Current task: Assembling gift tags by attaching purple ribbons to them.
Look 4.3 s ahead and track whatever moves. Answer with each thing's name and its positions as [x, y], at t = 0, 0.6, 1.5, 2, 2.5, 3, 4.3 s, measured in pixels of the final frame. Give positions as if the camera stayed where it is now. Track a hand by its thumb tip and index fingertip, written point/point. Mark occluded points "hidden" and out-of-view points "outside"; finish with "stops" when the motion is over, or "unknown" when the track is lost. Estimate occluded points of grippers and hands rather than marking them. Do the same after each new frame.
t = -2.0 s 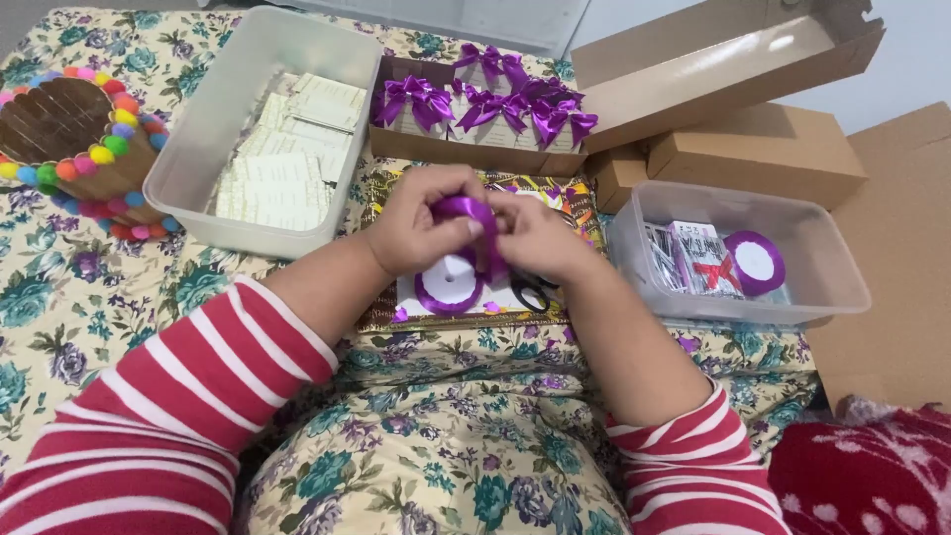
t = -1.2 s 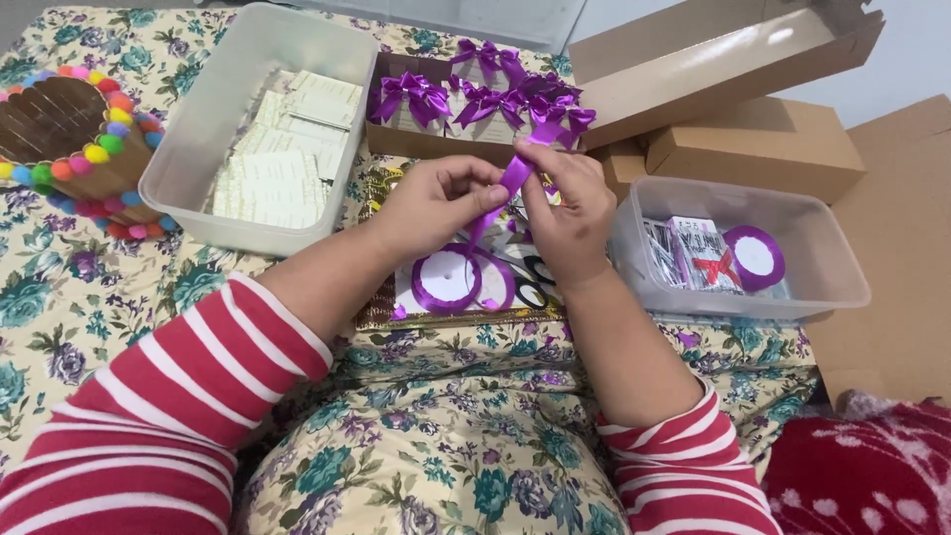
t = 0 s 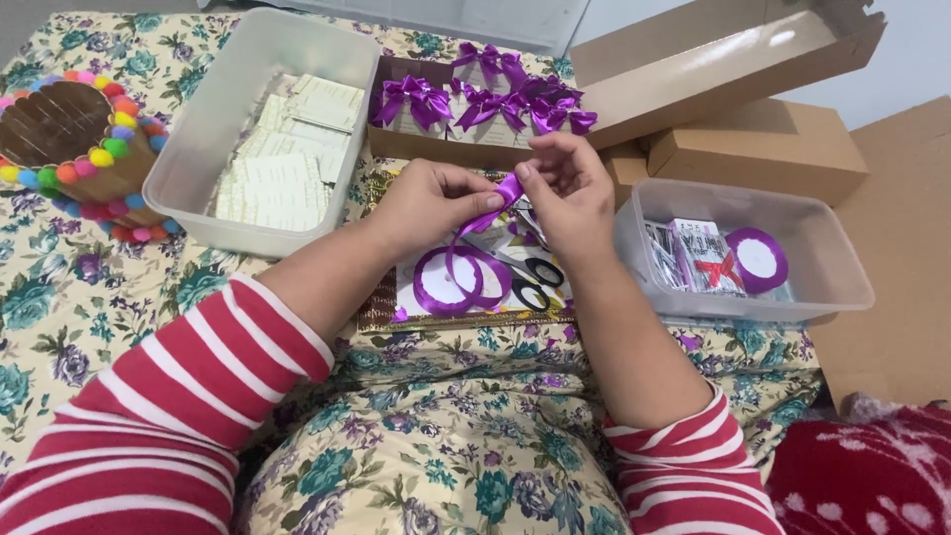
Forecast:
purple satin ribbon strip: [505, 193] [516, 184] [527, 187] [531, 185] [509, 142] [518, 146] [538, 195]
black-handled scissors: [522, 273] [522, 273] [522, 273] [522, 273] [522, 273] [528, 272] [545, 293]
left hand: [502, 203]/[505, 193] [501, 210]/[509, 173] [501, 225]/[520, 213] [501, 226]/[521, 210] [490, 196]/[505, 165] [491, 209]/[512, 174] [493, 262]/[524, 221]
right hand: [525, 166]/[534, 138] [538, 151]/[566, 118] [552, 147]/[568, 132] [550, 150]/[570, 128] [548, 259]/[538, 227] [543, 292]/[539, 259] [546, 333]/[522, 312]

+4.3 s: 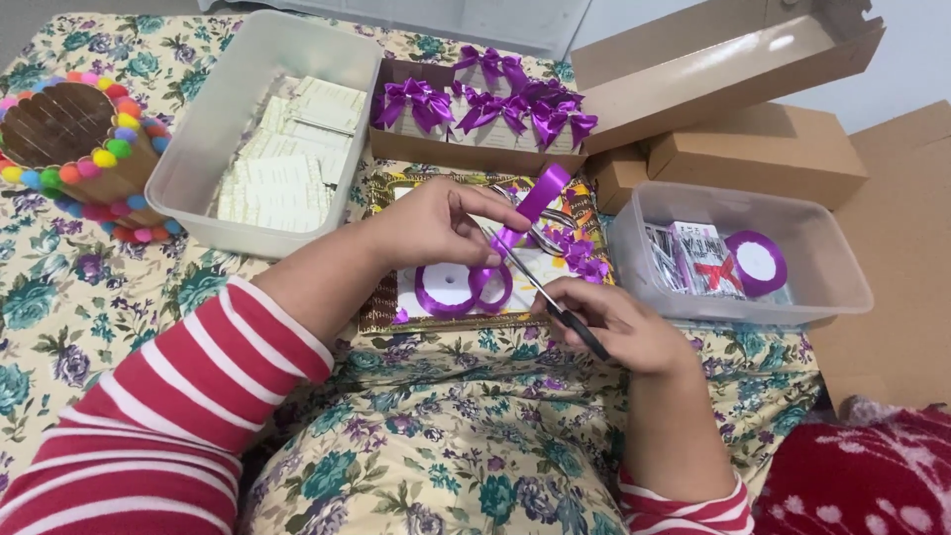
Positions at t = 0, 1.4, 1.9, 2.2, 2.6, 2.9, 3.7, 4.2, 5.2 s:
purple satin ribbon strip: [538, 198] [537, 183] [505, 124] [515, 130] [495, 154] [479, 174] [483, 197] [493, 197] [494, 198]
black-handled scissors: [545, 296] [570, 305] [515, 262] stops
left hand: [493, 265]/[524, 224] [499, 261]/[528, 221] [469, 154]/[509, 146] [469, 164]/[518, 152] [463, 158]/[500, 133] [467, 157]/[447, 100] [485, 180]/[503, 141] [497, 194]/[512, 172] [485, 192]/[502, 168]
right hand: [546, 336]/[522, 314] [544, 326]/[533, 288] [536, 286]/[529, 274] [529, 198]/[534, 174] [489, 208]/[496, 203] [501, 214]/[502, 213] [505, 202]/[509, 198] [499, 206]/[504, 204] [508, 201]/[512, 201]

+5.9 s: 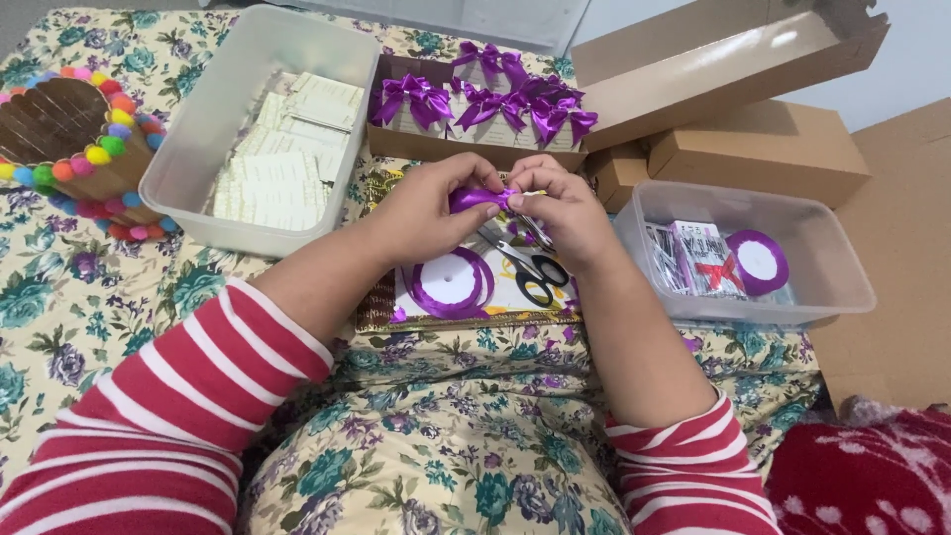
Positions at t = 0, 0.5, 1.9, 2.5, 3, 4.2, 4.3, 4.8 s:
purple satin ribbon strip: [481, 198] [473, 191] [478, 192] [482, 197] [472, 213] stops
black-handled scissors: [522, 263] [522, 263] [520, 262] [562, 245] [531, 269] stops
left hand: [494, 211]/[499, 194] [486, 197]/[490, 195] [491, 199]/[496, 206] [494, 202]/[504, 207] [493, 223]/[503, 232] [496, 227]/[501, 234] stops
right hand: [507, 201]/[508, 204] [539, 163]/[515, 168] [537, 288]/[529, 252] [538, 285]/[556, 235] [511, 305]/[514, 269] [525, 307]/[528, 271] [526, 308]/[531, 271] [519, 311]/[526, 266]

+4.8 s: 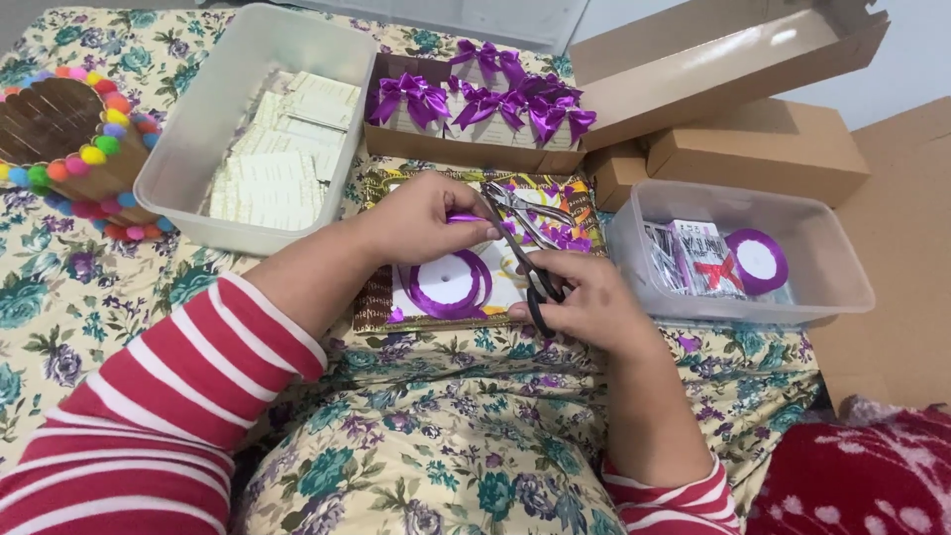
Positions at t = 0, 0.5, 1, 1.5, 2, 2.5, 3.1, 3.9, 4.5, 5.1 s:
purple satin ribbon strip: [468, 217] [469, 217] [482, 196] [486, 192] [481, 185] [494, 181] [479, 165] [483, 173] [479, 178] [482, 185]
black-handled scissors: [526, 265] [550, 255] [524, 263] [510, 261] stops
left hand: [493, 234]/[495, 234] [496, 228]/[502, 233] [462, 196]/[505, 189] [490, 184]/[492, 181] [500, 178]/[492, 186] [483, 169]/[488, 184] [470, 166]/[476, 159] [482, 174]/[476, 154] [482, 192]/[472, 151] [478, 198]/[472, 152]
right hand: [516, 312]/[523, 267] [525, 281]/[540, 256] [526, 302]/[553, 286] [537, 295]/[539, 271] [533, 257]/[523, 252] [511, 162]/[515, 150] [495, 194]/[485, 171] [486, 179]/[497, 167] [489, 184]/[502, 129] [489, 190]/[484, 163]

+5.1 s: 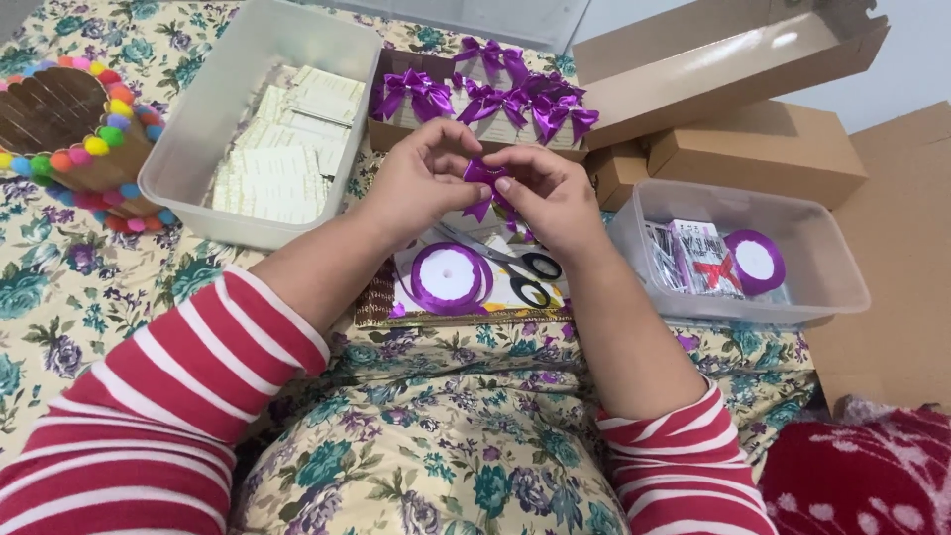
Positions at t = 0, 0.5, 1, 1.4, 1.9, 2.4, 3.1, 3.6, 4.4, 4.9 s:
silver twist tie: hidden hidden hidden hidden hidden hidden hidden hidden [701, 218] [684, 244]
left hand: [481, 195]/[477, 149] [486, 194]/[486, 170] [485, 190]/[487, 167] [487, 191]/[492, 158] [486, 196]/[489, 175] stops
right hand: [492, 187]/[488, 160] [492, 191]/[489, 167] [486, 191]/[495, 143] [495, 193]/[494, 176] [493, 194]/[494, 175] [497, 197]/[497, 184] [665, 185]/[656, 172] [668, 262]/[659, 265] [702, 230]/[693, 254] [691, 252]/[693, 214]

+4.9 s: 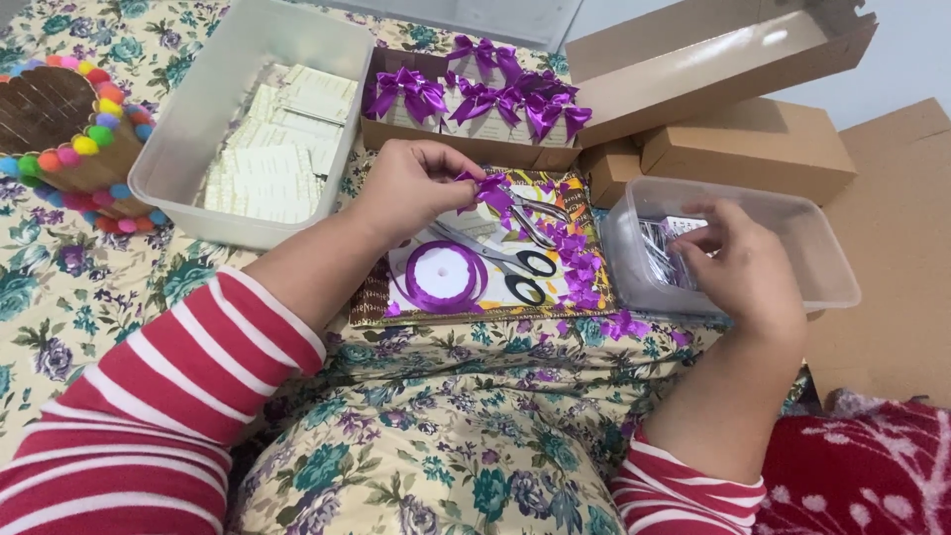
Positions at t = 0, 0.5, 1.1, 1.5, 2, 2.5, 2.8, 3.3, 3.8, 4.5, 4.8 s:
silver twist tie: [676, 242] [661, 190] [508, 158] [494, 162] [482, 166] [485, 188] [487, 201] [489, 190] [485, 196] [483, 185] [492, 181]
right hand: [683, 250]/[685, 212] [673, 201]/[674, 165] [504, 192]/[513, 172] [491, 195]/[505, 178] [530, 211]/[522, 157] [482, 199]/[487, 170] [489, 195]/[489, 180] [500, 188]/[494, 175] [490, 192]/[483, 190] [490, 202]/[486, 194] [509, 196]/[490, 192]

